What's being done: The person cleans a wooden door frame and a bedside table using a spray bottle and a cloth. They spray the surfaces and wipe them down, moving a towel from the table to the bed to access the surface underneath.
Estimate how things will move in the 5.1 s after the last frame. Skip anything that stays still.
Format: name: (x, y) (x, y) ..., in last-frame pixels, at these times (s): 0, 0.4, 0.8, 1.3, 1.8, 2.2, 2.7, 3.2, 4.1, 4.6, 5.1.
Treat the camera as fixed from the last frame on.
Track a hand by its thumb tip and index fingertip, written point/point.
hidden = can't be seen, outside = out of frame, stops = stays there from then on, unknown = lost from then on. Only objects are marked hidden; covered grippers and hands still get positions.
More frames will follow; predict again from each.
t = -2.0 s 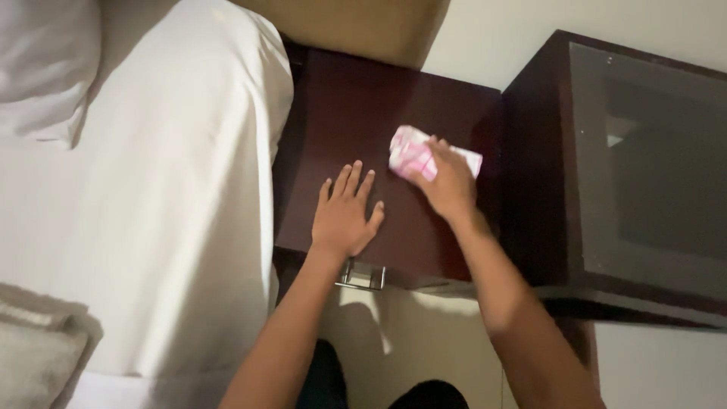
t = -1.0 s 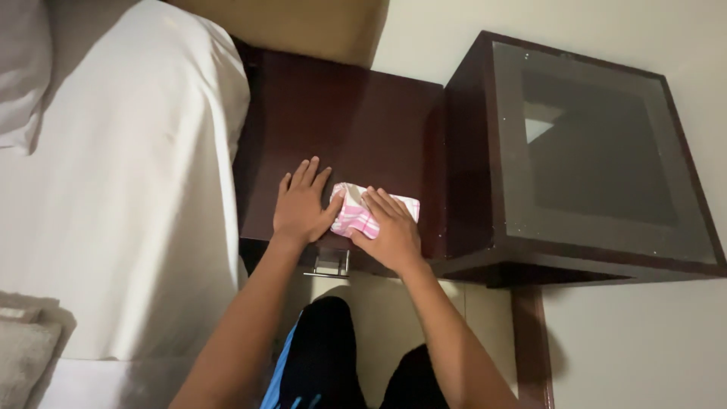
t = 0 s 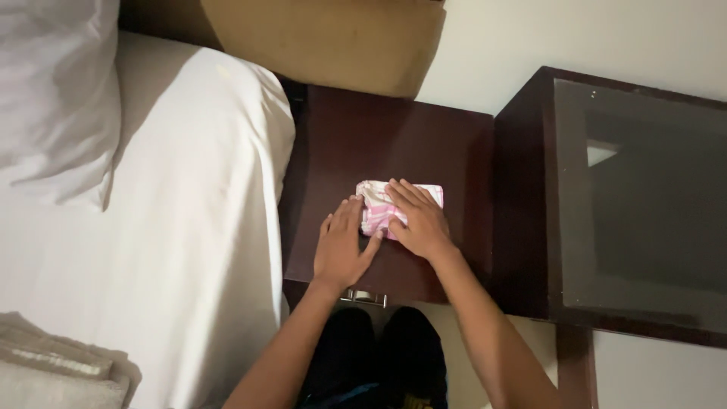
pink and white checked cloth: (399, 210) (396, 214) (377, 227) (378, 179) (391, 132) (349, 217) (355, 148) (348, 145) (358, 154) (365, 141) (339, 252)
left hand: (379, 231)/(356, 196) (403, 229)/(404, 194) (384, 238)/(375, 208) (393, 175)/(384, 142) (404, 135)/(397, 110) (360, 216)/(352, 189) (371, 145)/(361, 119) (362, 147)/(355, 123) (374, 152)/(365, 126) (379, 142)/(373, 118) (350, 254)/(344, 225)
right hand: (394, 219)/(388, 185) (435, 208)/(428, 178) (433, 213)/(434, 186) (419, 222)/(430, 191) (422, 223)/(432, 190) (419, 223)/(428, 190) (417, 222)/(427, 189) (416, 224)/(426, 191) (421, 221)/(431, 189) (418, 224)/(429, 192) (422, 219)/(431, 187)

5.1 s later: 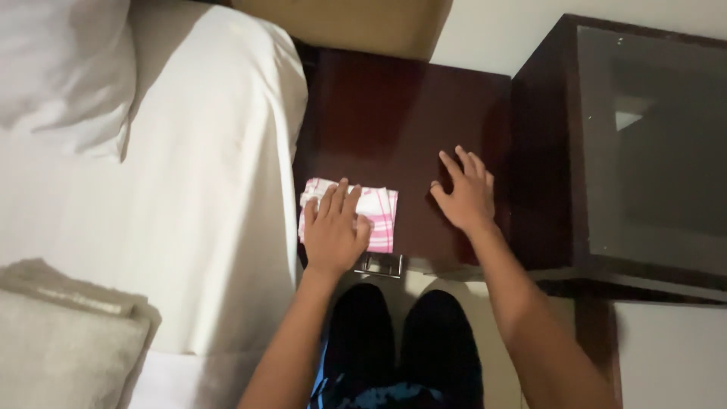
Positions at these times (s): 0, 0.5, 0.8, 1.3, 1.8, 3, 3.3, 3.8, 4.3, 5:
pink and white checked cloth: (349, 216) (339, 213) (342, 208) (347, 191) (369, 215) (451, 204) (467, 150) (463, 161) (458, 236) (470, 245)
left hand: (360, 218)/(354, 189) (352, 210)/(344, 184) (359, 206)/(349, 176) (366, 193)/(348, 159) (385, 217)/(369, 181) (405, 211)/(395, 180) (407, 214)/(397, 182) (402, 217)/(398, 187) (403, 211)/(400, 182) (402, 212)/(402, 182)
right hand: (434, 186)/(443, 154) (427, 186)/(436, 155) (428, 188)/(438, 157) (423, 182)/(434, 155) (388, 237)/(385, 212) (428, 206)/(446, 171) (446, 153)/(462, 123) (440, 163)/(461, 135) (426, 232)/(469, 204) (440, 225)/(456, 191)

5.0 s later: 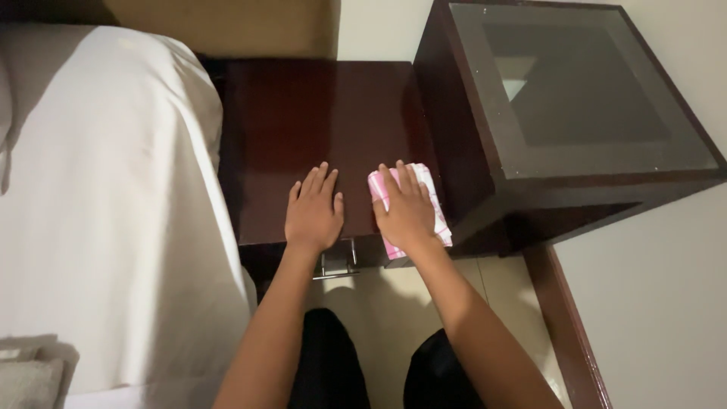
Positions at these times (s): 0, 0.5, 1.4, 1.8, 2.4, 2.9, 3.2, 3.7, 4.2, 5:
pink and white checked cloth: (408, 210) (410, 155) (389, 95) (388, 125) (393, 220) (395, 202) (393, 194) (381, 167) (364, 114) (321, 166)
left hand: (338, 195)/(332, 169) (340, 196)/(333, 170) (329, 198)/(321, 174) (329, 199)/(321, 174) (335, 197)/(333, 172) (342, 196)/(338, 170) (343, 200)/(330, 167) (266, 197)/(242, 169) (280, 191)/(258, 166) (268, 190)/(255, 166)
right hand: (376, 198)/(383, 164) (384, 141)/(392, 111) (361, 87)/(369, 62) (358, 116)/(367, 91) (361, 225)/(357, 188) (364, 205)/(355, 171) (361, 198)/(354, 164) (349, 169)/(342, 137) (333, 112)/(328, 88) (294, 184)/(275, 153)

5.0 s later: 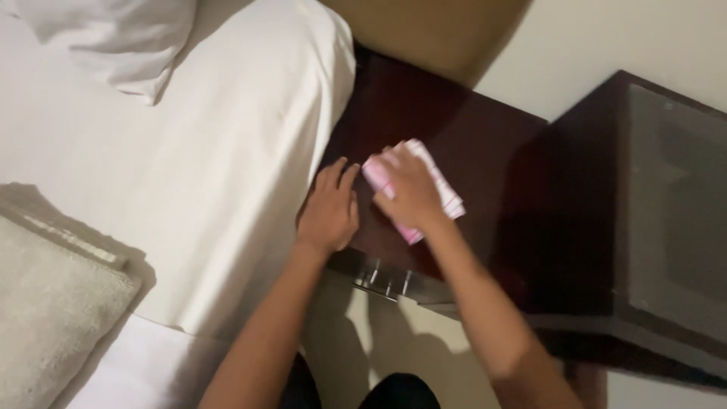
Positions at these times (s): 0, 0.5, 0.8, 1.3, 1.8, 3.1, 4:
pink and white checked cloth: (412, 191) (412, 252) (431, 178) (419, 102) (379, 155) (424, 282) (399, 256)
left hand: (354, 194)/(352, 164) (349, 194)/(349, 166) (349, 192)/(348, 165) (353, 192)/(352, 163) (351, 196)/(348, 165) (336, 197)/(337, 178) (331, 201)/(331, 182)
right hand: (378, 196)/(375, 158) (380, 256)/(370, 214) (401, 174)/(400, 141) (391, 92)/(400, 74) (346, 159)/(346, 130) (394, 276)/(399, 243) (370, 254)/(370, 221)

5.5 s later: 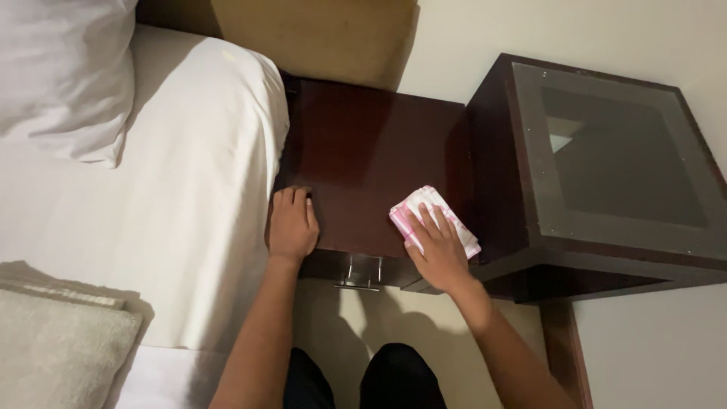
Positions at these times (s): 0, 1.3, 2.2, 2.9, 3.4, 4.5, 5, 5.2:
pink and white checked cloth: (434, 229) (432, 231) (399, 184) (382, 186) (374, 161) (378, 167) (324, 92) (324, 91)
left hand: (308, 199)/(308, 190) (307, 198)/(307, 188) (308, 196)/(307, 186) (312, 204)/(309, 189) (319, 215)/(313, 192) (322, 209)/(316, 187) stops
right hand: (408, 242)/(410, 209) (338, 251)/(346, 209) (363, 185)/(368, 157) (353, 195)/(350, 164) (353, 182)/(348, 150) (385, 204)/(355, 175) (325, 126)/(303, 98) (330, 128)/(310, 97)

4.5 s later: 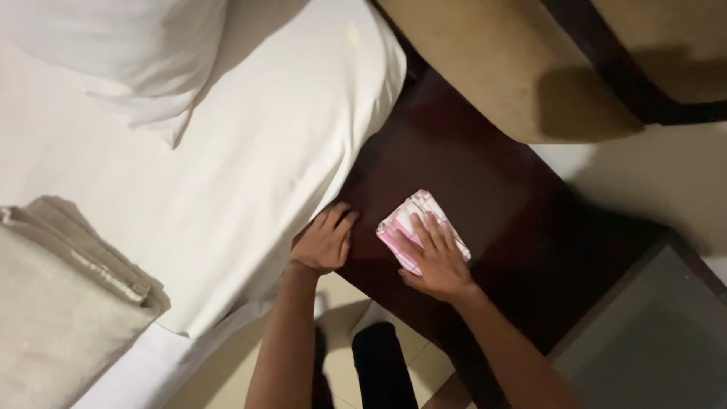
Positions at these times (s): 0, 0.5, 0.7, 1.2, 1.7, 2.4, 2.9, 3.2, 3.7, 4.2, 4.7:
pink and white checked cloth: (423, 236) (430, 119) (428, 123) (402, 220) (392, 270) outside outside outside outside outside outside
left hand: (345, 238)/(353, 212) (345, 238)/(351, 212) (343, 237)/(351, 211) (344, 236)/(348, 213) (365, 286)/(376, 266) outside/(400, 387) outside outside outside outside outside
right hand: (403, 269)/(396, 229) (408, 143)/(405, 99) (410, 153)/(412, 109) (386, 248)/(386, 208) (383, 315)/(374, 281) outside/(434, 403) outside outside outside outside outside

